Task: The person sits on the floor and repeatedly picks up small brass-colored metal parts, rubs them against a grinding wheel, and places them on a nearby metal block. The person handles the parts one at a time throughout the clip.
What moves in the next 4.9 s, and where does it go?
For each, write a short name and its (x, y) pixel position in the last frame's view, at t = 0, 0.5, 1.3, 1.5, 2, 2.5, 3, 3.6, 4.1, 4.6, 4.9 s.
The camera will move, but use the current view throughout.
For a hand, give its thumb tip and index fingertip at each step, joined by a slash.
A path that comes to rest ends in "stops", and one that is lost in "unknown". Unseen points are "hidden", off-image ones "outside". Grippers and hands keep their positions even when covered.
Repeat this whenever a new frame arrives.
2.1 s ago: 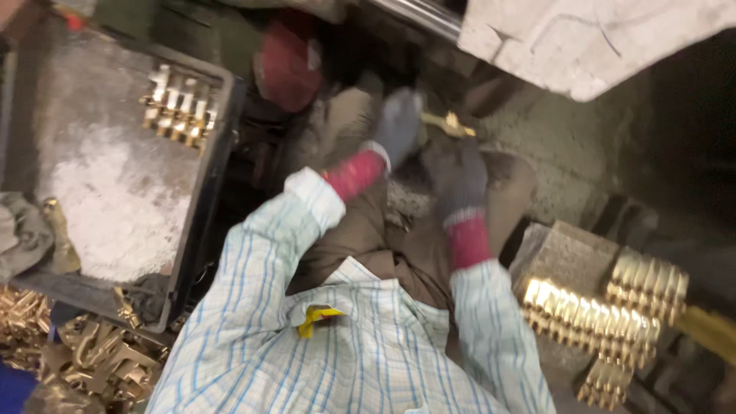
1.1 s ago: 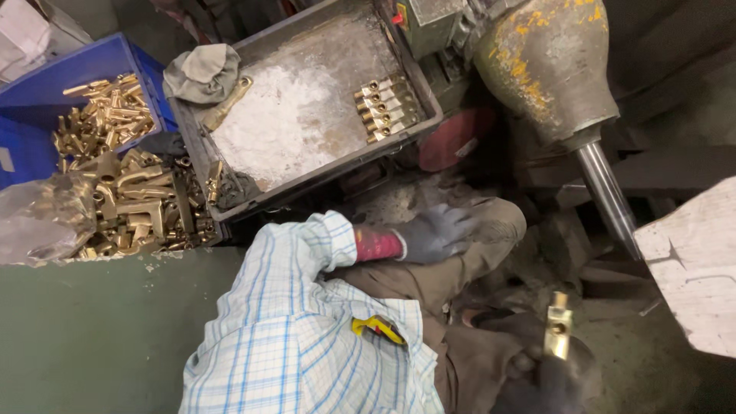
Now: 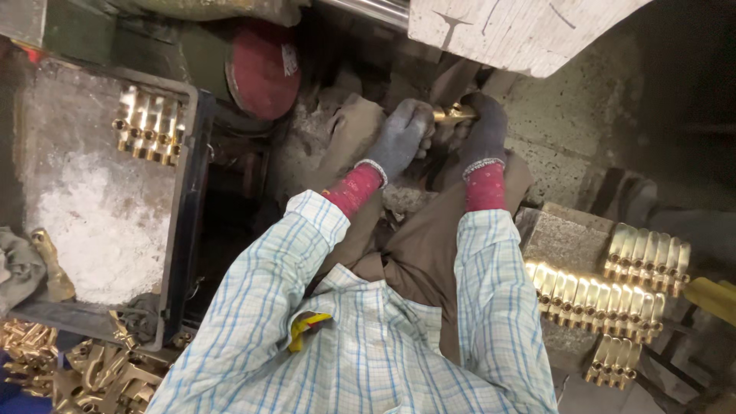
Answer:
left hand: (426, 113)/(431, 117) (420, 102)/(429, 110) (429, 103)/(444, 113) (434, 103)/(443, 116) (423, 93)/(439, 105) (436, 112)/(440, 107) (433, 95)/(440, 106) (419, 98)/(433, 107) (435, 107)/(438, 116) (441, 129)/(444, 104) (444, 121)/(445, 110)
right hand: (481, 98)/(464, 102) (474, 115)/(474, 100) (483, 94)/(481, 110) (482, 95)/(482, 111) (455, 138)/(450, 143) (437, 113)/(439, 119) (441, 115)/(438, 119) (456, 140)/(449, 145) (447, 146)/(454, 136) (443, 141)/(447, 130) (445, 128)/(449, 124)

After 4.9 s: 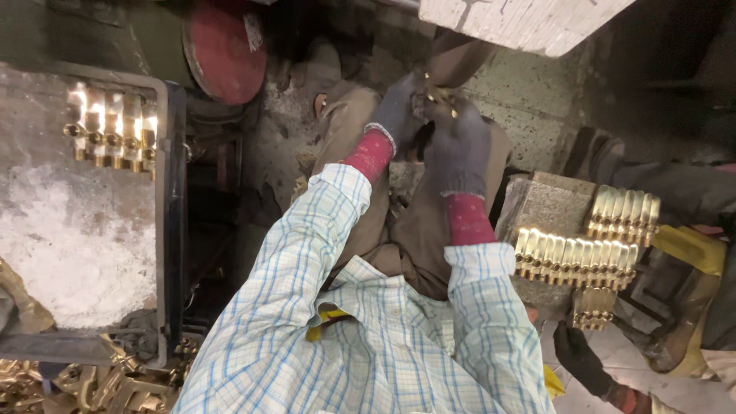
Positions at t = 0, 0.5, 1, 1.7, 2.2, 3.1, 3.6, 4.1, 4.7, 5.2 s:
brass lever handle: (439, 100) (437, 92) (438, 94) (418, 93) (437, 96) (436, 87) (415, 85) (411, 83) (421, 110) (427, 131)
left hand: (430, 98)/(430, 85) (425, 81)/(433, 82) (421, 78)/(432, 82) (377, 66)/(391, 69) (395, 84)/(406, 81) (401, 83)/(405, 72) (389, 74)/(389, 79) (383, 66)/(383, 78) (385, 121)/(392, 115) (418, 98)/(427, 105)
right hand: (438, 109)/(440, 104) (441, 111)/(438, 101) (442, 104)/(436, 105) (438, 119)/(434, 115) (463, 104)/(464, 84) (467, 94)/(459, 82) (420, 101)/(434, 79) (425, 98)/(430, 79) (408, 132)/(418, 109) (412, 168)/(421, 132)

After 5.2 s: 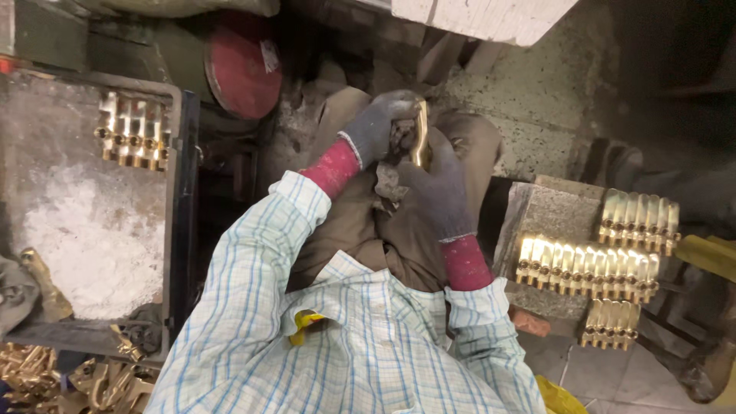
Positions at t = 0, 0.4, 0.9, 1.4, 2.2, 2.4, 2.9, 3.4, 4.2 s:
brass lever handle: (421, 135) (424, 114) (427, 105) (420, 128) (426, 117) (428, 118) (424, 120) (419, 109) (425, 109)
left hand: (413, 105)/(423, 111) (421, 103)/(427, 99) (415, 106)/(415, 90) (403, 103)/(423, 107) (415, 97)/(432, 102) (416, 121)/(420, 97) (413, 113)/(417, 111) (406, 94)/(421, 95) (411, 96)/(422, 99)
right hand: (404, 168)/(413, 134) (414, 122)/(412, 128) (418, 105)/(416, 106) (421, 163)/(428, 132) (415, 150)/(422, 153) (428, 137)/(426, 145) (419, 136)/(414, 141) (404, 127)/(404, 136) (409, 127)/(406, 129)

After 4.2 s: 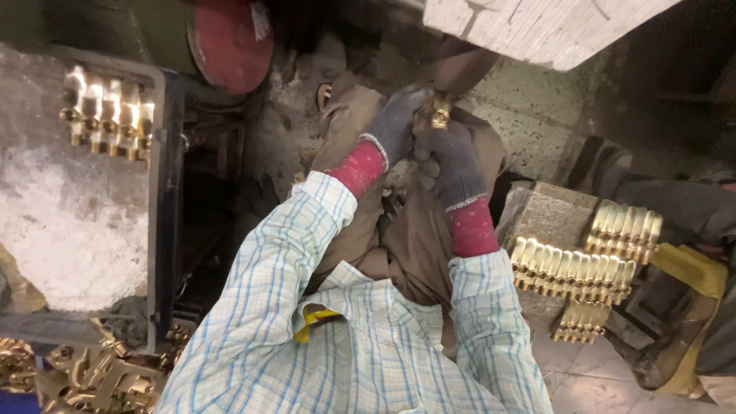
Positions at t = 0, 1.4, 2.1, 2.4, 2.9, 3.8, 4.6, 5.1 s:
brass lever handle: (440, 112) (439, 97) (411, 186) (410, 188) (372, 176) (81, 50) (151, 117) (151, 117)
left hand: (424, 93)/(434, 97) (399, 59)/(401, 74) (409, 133)/(425, 123) (396, 148)/(422, 120) (376, 171)/(373, 159) (89, 72)/(76, 74) (319, 121)/(314, 111) (348, 144)/(341, 114)
right hand: (426, 134)/(422, 135) (464, 85)/(451, 100) (398, 208)/(388, 189) (396, 209)/(385, 188) (372, 197)/(374, 175) (548, 206)/(554, 196) (592, 235)/(608, 236) (590, 227)/(617, 220)

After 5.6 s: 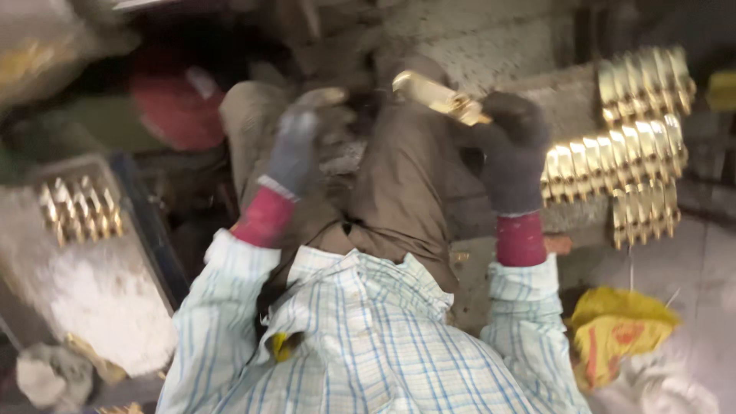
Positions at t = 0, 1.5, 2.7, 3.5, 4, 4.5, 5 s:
brass lever handle: (440, 99) (302, 95) (308, 115) (343, 75) (341, 71) (338, 73) (341, 87)
left hand: (308, 114)/(327, 102) (260, 103)/(253, 80) (250, 169)/(222, 140) (308, 87)/(317, 85) (305, 75)/(316, 79) (309, 77)/(323, 85) (302, 71)/(318, 86)
right hand: (476, 126)/(489, 105) (337, 109)/(333, 105) (352, 130)/(341, 116) (362, 55)/(355, 56) (369, 46)/(358, 55) (359, 55)/(361, 59) (353, 108)/(356, 103)

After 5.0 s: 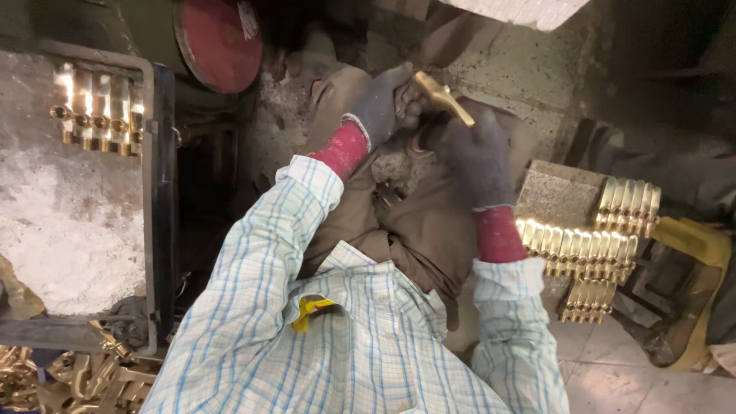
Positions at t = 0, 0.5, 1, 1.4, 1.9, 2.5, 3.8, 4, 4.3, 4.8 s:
brass lever handle: (444, 98) (438, 94) (442, 78) (430, 80) (434, 105) (433, 89) (431, 75) (434, 77) (436, 82) (417, 60)
left hand: (409, 63)/(419, 85) (410, 72)/(423, 85) (418, 51)/(428, 64) (408, 62)/(423, 73) (408, 65)/(414, 81) (410, 60)/(409, 78) (411, 54)/(420, 64) (412, 52)/(423, 61) (411, 56)/(413, 74) (403, 50)/(410, 64)
right hand: (452, 123)/(457, 121) (431, 100)/(427, 97) (431, 84)/(425, 88) (431, 88)/(429, 89) (439, 132)/(453, 111) (433, 111)/(429, 86) (432, 98)/(436, 84) (439, 95)/(432, 99) (438, 90)/(434, 89) (438, 78)/(430, 81)

